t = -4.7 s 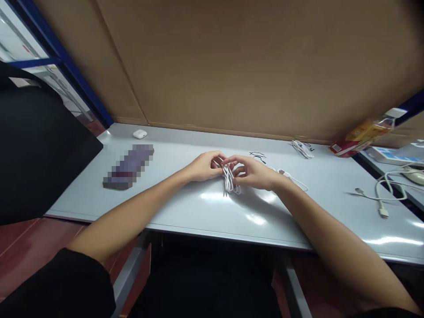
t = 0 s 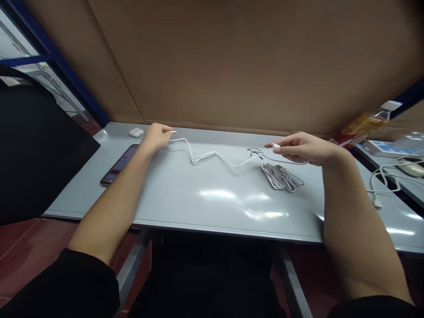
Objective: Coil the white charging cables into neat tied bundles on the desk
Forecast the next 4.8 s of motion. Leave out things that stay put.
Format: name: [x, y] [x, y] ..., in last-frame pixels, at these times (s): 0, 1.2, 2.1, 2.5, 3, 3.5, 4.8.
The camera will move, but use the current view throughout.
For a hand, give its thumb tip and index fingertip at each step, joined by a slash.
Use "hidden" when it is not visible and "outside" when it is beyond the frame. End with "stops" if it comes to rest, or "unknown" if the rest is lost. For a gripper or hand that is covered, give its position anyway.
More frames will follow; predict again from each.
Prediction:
white charging cable: [216, 155] [225, 162] [230, 166] [232, 166] [232, 166] [233, 166] [227, 154]
left hand: [171, 136]/[175, 132] [223, 167]/[228, 167] [228, 169]/[228, 173] [230, 170]/[229, 170] [229, 165]/[220, 174] [229, 169]/[219, 176] [227, 157]/[217, 166]
right hand: [273, 152]/[270, 150] [227, 161]/[232, 158] [231, 169]/[237, 174] [234, 169]/[242, 174] [234, 175]/[237, 175] [233, 172]/[231, 174] [258, 159]/[262, 162]

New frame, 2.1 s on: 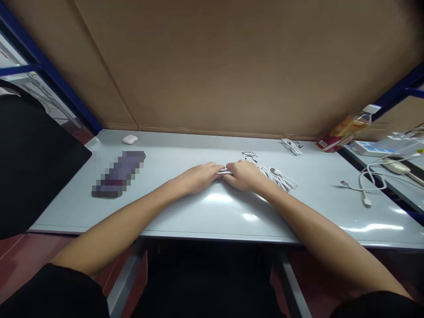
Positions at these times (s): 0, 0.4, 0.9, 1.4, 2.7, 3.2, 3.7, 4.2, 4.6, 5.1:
white charging cable: [225, 171] [226, 171] [226, 171] [227, 171] [221, 159] [230, 170] [224, 156] [221, 154] [216, 154] [217, 158]
black twist tie: hidden hidden hidden hidden [244, 159] [230, 153] [220, 155] [218, 156] [217, 153] [216, 159]
left hand: [223, 174]/[222, 178] [225, 175]/[223, 175] [224, 170]/[215, 180] [223, 174]/[214, 182] [221, 163]/[212, 172] [227, 171]/[221, 180] [222, 158]/[226, 163] [219, 156]/[224, 159] [221, 155]/[225, 156] [218, 161]/[224, 158]
right hand: [225, 174]/[232, 179] [228, 174]/[237, 179] [228, 180]/[231, 180] [227, 177]/[226, 179] [252, 163]/[256, 166] [235, 156]/[239, 162] [223, 165]/[231, 171] [218, 165]/[220, 164] [218, 167]/[218, 156] [223, 162]/[219, 167]

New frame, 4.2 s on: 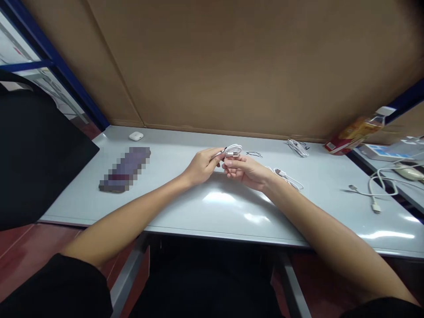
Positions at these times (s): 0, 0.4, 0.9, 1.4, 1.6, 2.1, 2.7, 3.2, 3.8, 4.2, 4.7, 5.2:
white charging cable: [227, 153] [221, 153] [221, 157] [224, 155] [224, 152] [225, 152] [227, 153] [226, 150] [224, 152] [225, 150] [225, 162] [224, 163]
black twist tie: [224, 155] [222, 152] [221, 158] hidden hidden hidden [225, 157] [225, 154] [223, 155] [224, 153] [230, 159] [229, 163]
left hand: [224, 155]/[229, 158] [226, 154]/[230, 155] [223, 160]/[229, 157] [227, 156]/[230, 159] [228, 157]/[229, 156] [228, 155]/[230, 155] [229, 159]/[229, 154] [228, 155]/[229, 150] [227, 156]/[228, 154] [228, 157]/[227, 147] [226, 163]/[225, 160] [229, 167]/[228, 161]
right hand: [223, 164]/[225, 162] [224, 165]/[223, 155] [228, 161]/[224, 166] [230, 161]/[222, 164] [228, 160]/[222, 161] [229, 157]/[224, 160] [227, 161]/[232, 166] [229, 158]/[230, 161] [228, 158]/[223, 160] [232, 155]/[225, 156] [226, 164]/[228, 168] [228, 162]/[232, 166]

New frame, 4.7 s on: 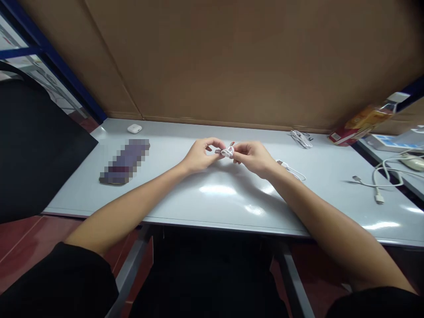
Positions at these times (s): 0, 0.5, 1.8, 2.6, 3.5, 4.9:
white charging cable: [226, 153] [225, 154] [223, 157] [224, 155] [207, 147] [205, 141]
white charging cable: [279, 170] [279, 170] [279, 170] [279, 170] [279, 170] [233, 170]
black twist tie: [231, 150] [230, 154] hidden hidden [212, 147] [208, 142]
left hand: [227, 154]/[226, 151] [229, 158]/[229, 152] [229, 159]/[230, 156] [229, 159]/[230, 154] [209, 148]/[206, 149] [229, 170]/[231, 168]
right hand: [226, 155]/[229, 159] [229, 153]/[233, 157] [228, 157]/[233, 160] [226, 160]/[235, 163] [266, 140]/[271, 146] [236, 165]/[232, 169]

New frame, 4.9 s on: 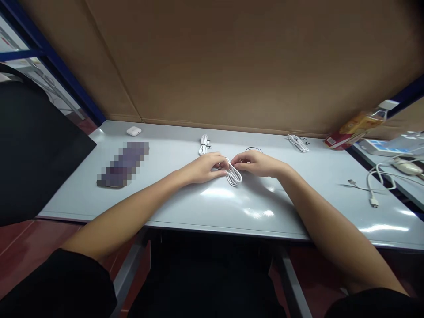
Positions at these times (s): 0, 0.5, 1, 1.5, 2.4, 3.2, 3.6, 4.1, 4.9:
left hand: [228, 173]/[230, 171] [227, 173]/[233, 172] [226, 174]/[233, 173] [227, 176]/[233, 178] [223, 177]/[226, 178] [223, 176]/[226, 172] [217, 178]/[222, 172] [195, 172]/[194, 166] [227, 164]/[218, 169]
right hand: [235, 168]/[232, 172] [233, 170]/[231, 167] [232, 163]/[231, 170] [231, 165]/[225, 168] [236, 163]/[229, 152] [233, 156]/[231, 142] [243, 148]/[242, 134] [241, 152]/[241, 154] [239, 131]/[252, 149]

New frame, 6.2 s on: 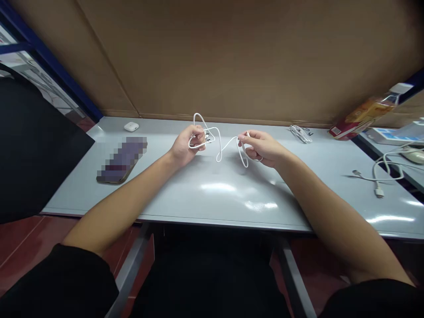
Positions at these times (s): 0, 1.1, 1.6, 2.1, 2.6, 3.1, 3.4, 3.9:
white charging cable: [222, 148] [232, 166] [233, 155] [230, 159] [229, 163] [229, 161] [230, 170] [239, 170]
left hand: [203, 131]/[193, 139] [201, 165]/[202, 162] [207, 138]/[208, 141] [211, 144]/[209, 147] [216, 158]/[219, 154] [216, 164]/[220, 163] [204, 147]/[204, 149] [192, 146]/[196, 149]
right hand: [236, 138]/[241, 143] [245, 154]/[244, 155] [246, 144]/[245, 140] [247, 147]/[249, 152] [243, 156]/[237, 156] [235, 156]/[227, 159] [250, 150]/[244, 140] [263, 152]/[258, 145]

